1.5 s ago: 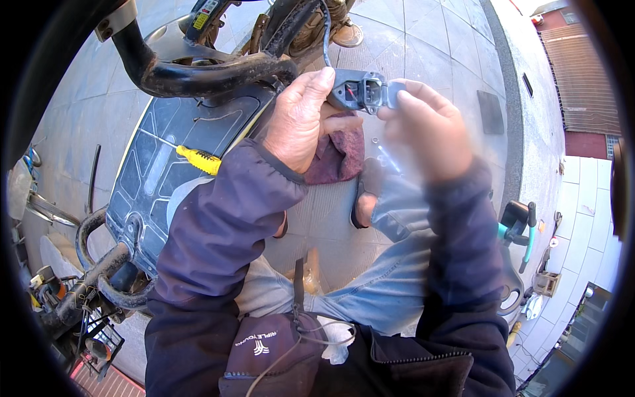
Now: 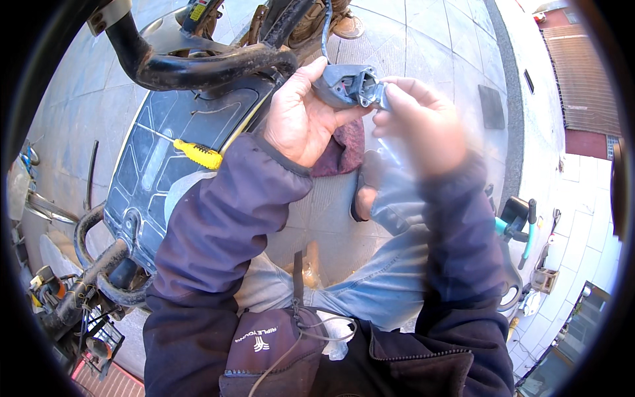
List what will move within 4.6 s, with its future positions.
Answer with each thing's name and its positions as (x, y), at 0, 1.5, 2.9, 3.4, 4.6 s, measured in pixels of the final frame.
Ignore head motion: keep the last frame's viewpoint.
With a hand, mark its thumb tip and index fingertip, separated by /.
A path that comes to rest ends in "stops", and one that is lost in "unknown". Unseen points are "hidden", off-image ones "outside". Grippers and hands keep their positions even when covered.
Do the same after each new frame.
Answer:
dark grey charging socket housing with flap and cable: (348, 86) (362, 81) (353, 82) (345, 78) (347, 89)
left hand: (312, 57)/(352, 64) (344, 79)/(367, 68) (354, 93)/(347, 72) (342, 84)/(331, 65) (344, 103)/(335, 82)
right hand: (391, 88)/(379, 85) (399, 80)/(391, 79) (374, 91)/(365, 82) (365, 84)/(358, 75) (368, 130)/(369, 118)

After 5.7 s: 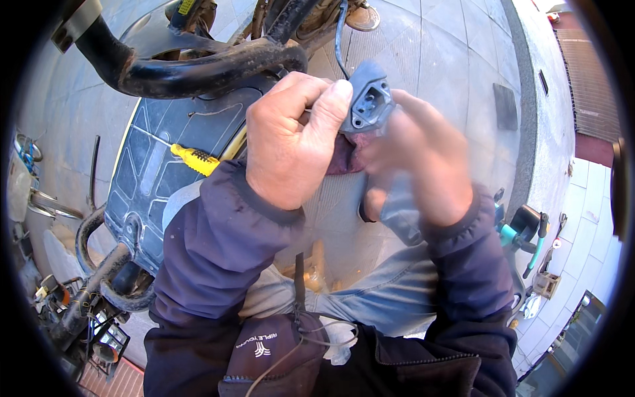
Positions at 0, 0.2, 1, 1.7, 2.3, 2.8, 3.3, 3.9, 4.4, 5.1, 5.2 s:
dark grey charging socket housing with flap and cable: (365, 98) (368, 99) (361, 96) (334, 57) (297, 25) (269, 15) (244, 7) (240, 5) (241, 1) outside outside
left hand: (344, 96)/(339, 98) (344, 91)/(343, 94) (362, 118)/(350, 94) (343, 80)/(298, 22) (294, 38)/(259, 24) (264, 41)/(222, 29) (193, 35)/(166, 29) (166, 39)/(158, 31) stops
right hand: (397, 118)/(383, 100) (402, 118)/(386, 99) (397, 119)/(380, 99) (377, 66)/(351, 59) (320, 25)/(305, 35) (287, 5)/(283, 20) outside/(269, 9) (244, 2)/(261, 9) outside/(261, 1) outside outside

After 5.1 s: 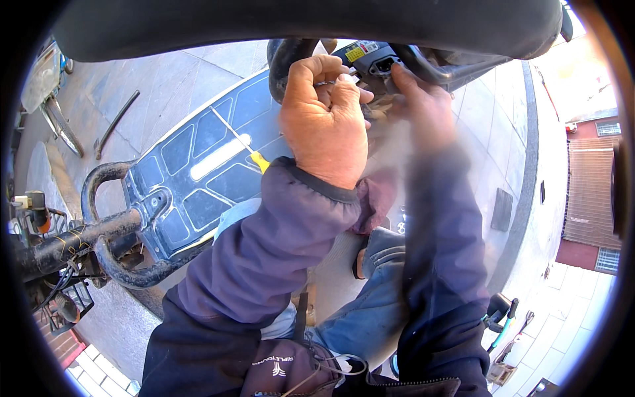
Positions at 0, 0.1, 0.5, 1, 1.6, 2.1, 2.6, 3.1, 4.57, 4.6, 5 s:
dark grey charging socket housing with flap and cable: (380, 66) (381, 65) (380, 66) (389, 74) (393, 81) (401, 92) (400, 103) (394, 85) (388, 80) stops
right hand: (397, 67)/(394, 70) (397, 66)/(395, 70) (398, 67)/(393, 73) (411, 76)/(397, 83) (426, 80)/(398, 84) (424, 90)/(402, 99) (420, 104)/(404, 106) (409, 87)/(403, 82) (391, 99)/(394, 84) (390, 99)/(394, 84) (403, 95)/(398, 84)

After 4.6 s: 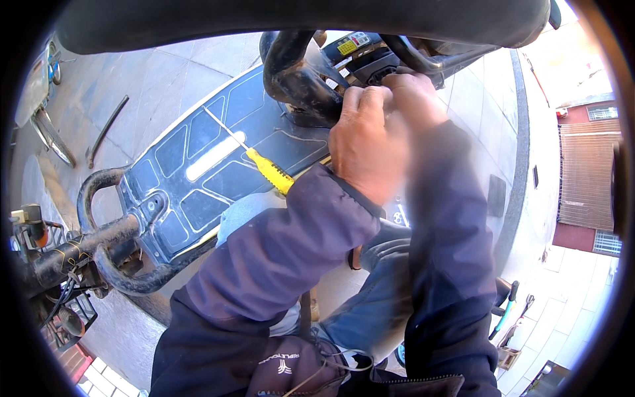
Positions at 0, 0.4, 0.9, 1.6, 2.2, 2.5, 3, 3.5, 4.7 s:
dark grey charging socket housing with flap and cable: (377, 71) (373, 74) (375, 74) (381, 83) (380, 80) (380, 80) (385, 81) stops
left hand: (392, 111)/(389, 98) (346, 70)/(347, 53) (374, 82)/(360, 58) (382, 90)/(365, 53) (380, 90)/(363, 52) (381, 89)/(365, 52) (379, 91)/(368, 52) (379, 94)/(370, 53) (373, 95)/(368, 51)
right hand: (378, 89)/(381, 74) (390, 84)/(385, 74) (386, 82)/(379, 70) (403, 113)/(376, 90) (400, 105)/(397, 105) (399, 104)/(392, 104) (411, 100)/(393, 101) (401, 99)/(381, 101) (417, 81)/(403, 94)

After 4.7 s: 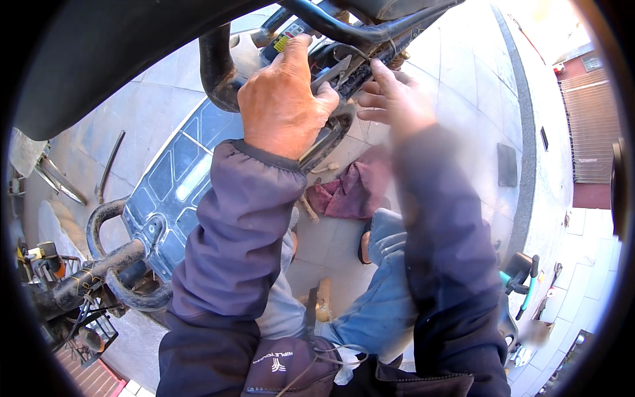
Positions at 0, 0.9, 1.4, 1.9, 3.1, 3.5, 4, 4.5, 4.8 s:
dark grey charging socket housing with flap and cable: (332, 71) (321, 62) (323, 57) (319, 52) (327, 55) (319, 58) (314, 58) (319, 57) (320, 53)
left hand: (325, 85)/(308, 42) (313, 76)/(294, 46) (313, 75)/(298, 50) (319, 73)/(304, 39) (318, 69)/(306, 47) (291, 46)/(281, 39) (284, 40)/(280, 39) stops
right hand: (374, 59)/(369, 77) (350, 57)/(371, 60) (346, 59)/(352, 70) (326, 42)/(322, 64) (325, 57)/(318, 59) (323, 59)/(319, 65) (319, 59)/(320, 64) (320, 58)/(320, 60) (319, 54)/(319, 58)

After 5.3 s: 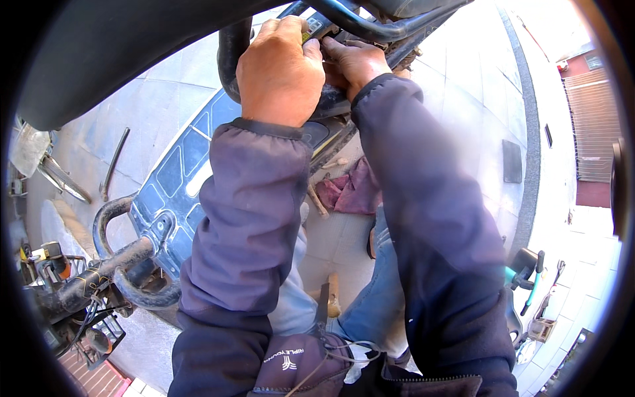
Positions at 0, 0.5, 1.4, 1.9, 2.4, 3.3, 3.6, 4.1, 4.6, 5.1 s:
left hand: (310, 40)/(303, 26) (307, 47)/(296, 16) (300, 28)/(294, 13) (301, 45)/(292, 20) (299, 45)/(290, 19) (310, 39)/(304, 26) (306, 41)/(297, 20) (308, 39)/(297, 19) (304, 45)/(289, 23) (303, 44)/(290, 21)
right hand: (324, 40)/(320, 43) (320, 38)/(317, 41) (327, 47)/(322, 48) (332, 52)/(325, 40) (339, 44)/(329, 36) (356, 37)/(344, 31) (342, 50)/(331, 38) (334, 43)/(327, 33) (337, 43)/(324, 35) (330, 40)/(319, 37)

